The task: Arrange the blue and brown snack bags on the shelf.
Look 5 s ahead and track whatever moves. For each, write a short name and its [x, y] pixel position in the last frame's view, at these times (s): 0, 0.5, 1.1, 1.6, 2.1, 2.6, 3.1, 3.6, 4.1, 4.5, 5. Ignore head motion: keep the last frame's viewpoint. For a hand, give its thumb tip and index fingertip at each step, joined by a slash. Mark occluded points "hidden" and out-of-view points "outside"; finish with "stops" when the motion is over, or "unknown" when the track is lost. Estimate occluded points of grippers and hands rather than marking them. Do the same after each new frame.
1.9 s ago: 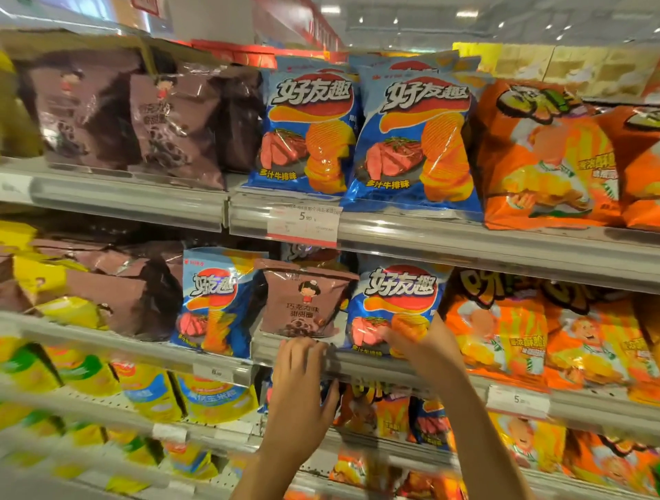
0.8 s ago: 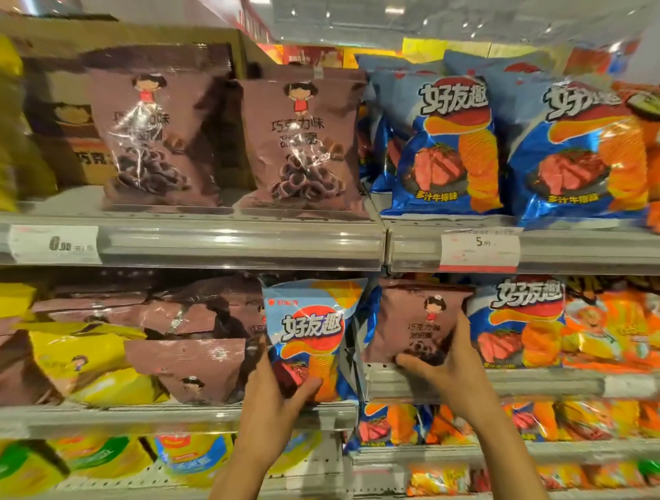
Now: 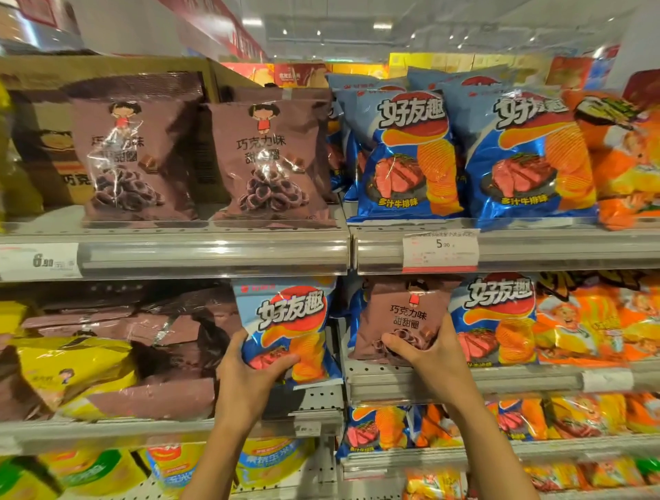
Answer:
blue potato chip bag: [287, 328] [304, 316] [306, 327] [305, 350] [388, 336] [387, 314] [395, 319] stops
brown chocolate snack bag: [404, 320] [440, 327] [464, 341] [468, 343] [518, 354] [513, 366] [444, 373] [303, 366] [289, 357] stops
left hand: [298, 359]/[271, 334] [320, 333]/[300, 320] [324, 350]/[308, 351] [319, 367]/[306, 360] [391, 353]/[382, 333] [404, 338]/[376, 329] [370, 369]/[356, 340] [260, 464]/[239, 424] [264, 478]/[245, 419] [256, 471]/[249, 415] [59, 433]/[33, 416]
right hand: [383, 340]/[411, 307] [415, 353]/[443, 317] [443, 369]/[455, 336] [447, 374]/[460, 341] [497, 384]/[508, 350] [494, 398]/[503, 359] [427, 416]/[441, 365] [275, 406]/[310, 363] [267, 391]/[293, 361] [268, 384]/[301, 358] [220, 428]/[244, 375]

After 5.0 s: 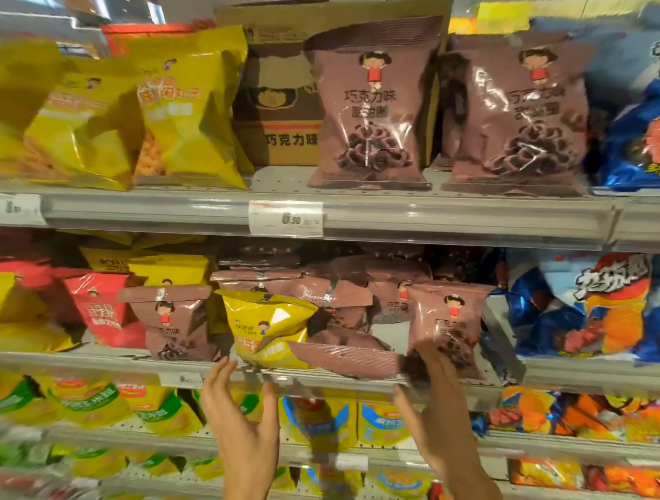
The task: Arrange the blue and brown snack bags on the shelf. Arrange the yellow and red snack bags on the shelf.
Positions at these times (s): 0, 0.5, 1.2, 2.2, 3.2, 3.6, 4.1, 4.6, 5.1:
brown chocolate snack bag: [345, 356] [351, 345] [367, 358] [393, 363] stops
yellow snack bag: [266, 328] [272, 327] [265, 328] [262, 326] [270, 336] [304, 346] [229, 338] [169, 312] [195, 317]
brown chocolate snack bag: [171, 322] [171, 322] [171, 322] [156, 321] [191, 316] [247, 328] [187, 325] stops
left hand: [270, 377]/[240, 359] [274, 352]/[254, 317] [248, 367]/[230, 339] [182, 356]/[150, 311] [224, 351]/[204, 311] [264, 346]/[259, 314] [191, 376]/[193, 357] [109, 393]/[115, 357] [114, 393]/[117, 359]
right hand: [393, 390]/[412, 343] [336, 374]/[335, 332] [353, 388]/[385, 356] [245, 345]/[277, 327] [233, 350]/[295, 322] [274, 365]/[317, 344] [197, 360]/[257, 327] [150, 328]/[190, 312] [166, 331]/[228, 319]

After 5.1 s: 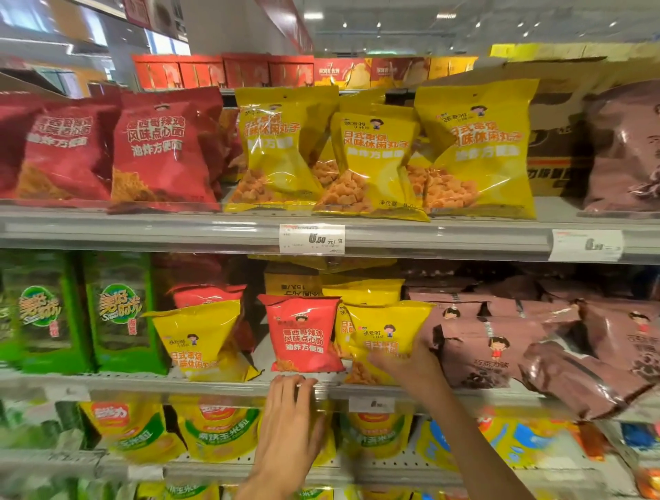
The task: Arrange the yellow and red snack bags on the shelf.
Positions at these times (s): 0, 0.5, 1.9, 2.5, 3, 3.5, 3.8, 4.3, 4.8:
yellow snack bag: [384, 340] [405, 343] stops
yellow snack bag: [201, 341] [201, 341] [212, 331] [293, 325] [301, 323] stops
red noodle snack bag: [302, 333] [302, 333] [313, 323] [372, 386] [309, 367] [217, 335] [222, 339] [222, 343] [237, 343]
left hand: [325, 422]/[318, 386] [250, 402]/[243, 390] [224, 360]/[209, 346] [292, 343]/[289, 331] [228, 380]/[231, 368] [154, 434]/[147, 389] [157, 432]/[152, 388] [144, 424]/[144, 375] [47, 434]/[57, 392]
right hand: [365, 355]/[399, 341] [398, 377]/[411, 364] [283, 343]/[314, 322] [329, 409]/[368, 384] [273, 403]/[295, 370] [183, 360]/[205, 337] [187, 363]/[207, 349] [195, 377]/[220, 348] [103, 360]/[137, 336]

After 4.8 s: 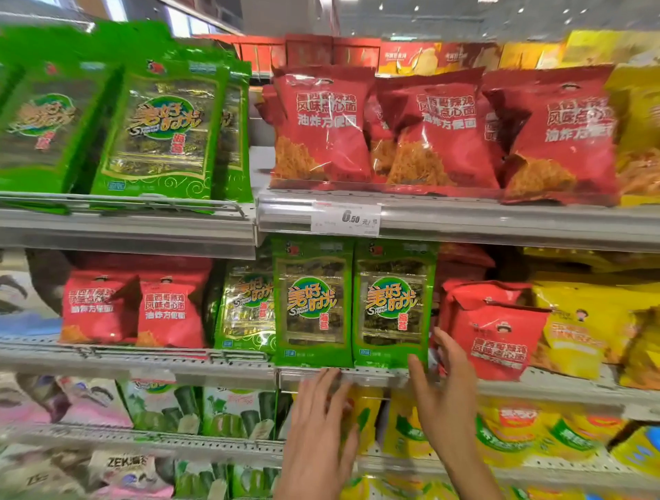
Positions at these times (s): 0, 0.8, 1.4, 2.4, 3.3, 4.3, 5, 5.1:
green seaweed pack: [393, 304] [416, 308] [348, 353] [245, 353] [188, 294] [177, 305] stops
red noodle snack bag: [170, 309] [170, 309] [170, 309] [177, 303] [47, 386] [237, 366] [401, 314] [399, 318]
left hand: [357, 430]/[351, 387] [335, 412]/[323, 370] [242, 387]/[240, 366] [180, 322]/[171, 302] [50, 412]/[50, 385] [238, 398]/[233, 358] [412, 337]/[388, 314] [411, 340]/[387, 318]
right hand: [409, 357]/[431, 332] [409, 324]/[429, 313] [337, 385]/[348, 372] [227, 378]/[254, 365] [172, 285]/[224, 283] [344, 365]/[334, 385] [442, 373]/[434, 402] [444, 374]/[435, 401]

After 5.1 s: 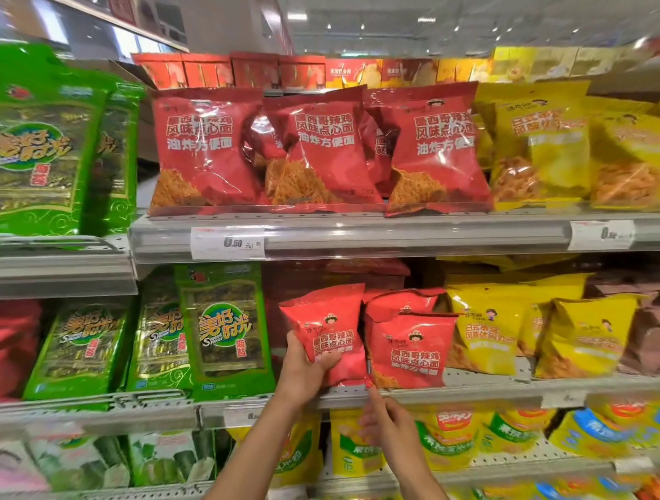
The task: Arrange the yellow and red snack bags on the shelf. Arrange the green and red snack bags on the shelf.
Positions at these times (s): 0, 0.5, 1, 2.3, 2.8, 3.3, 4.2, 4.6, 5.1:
green seaweed pack: [225, 331] [225, 331] [224, 329] [103, 372] [78, 383] [66, 359] outside outside outside
red noodle snack bag: [14, 350] [14, 350] [14, 350] [1, 352] [4, 349] outside outside outside [123, 364]
left hand: [336, 357]/[313, 337] [329, 364]/[314, 335] [185, 402]/[185, 392] outside outside outside outside outside [124, 396]/[121, 376]
right hand: [370, 388]/[365, 418] [364, 389]/[354, 434] [242, 352]/[265, 332] [109, 370]/[135, 364] [74, 383]/[121, 380] [55, 351]/[127, 337] outside/[27, 358] outside/[14, 377] [227, 377]/[213, 415]

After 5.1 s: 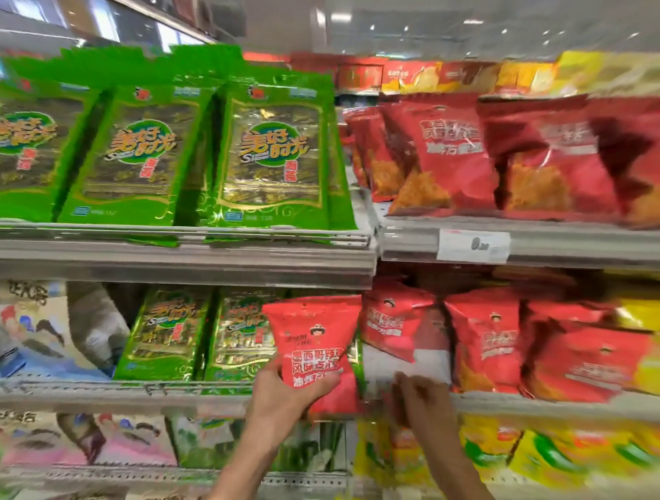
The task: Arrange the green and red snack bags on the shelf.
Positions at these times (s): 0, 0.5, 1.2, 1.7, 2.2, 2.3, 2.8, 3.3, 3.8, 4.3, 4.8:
red noodle snack bag: [317, 354] [414, 340] [415, 343] [434, 337] hidden hidden hidden hidden hidden hidden hidden
left hand: [338, 385]/[314, 365] [440, 372]/[403, 342] [440, 373]/[404, 342] [458, 370]/[418, 344] outside outside outside outside outside outside outside
right hand: [398, 375]/[394, 410] [453, 390]/[441, 411] [462, 390]/[441, 409] [551, 440]/[531, 454] outside outside outside outside outside outside outside

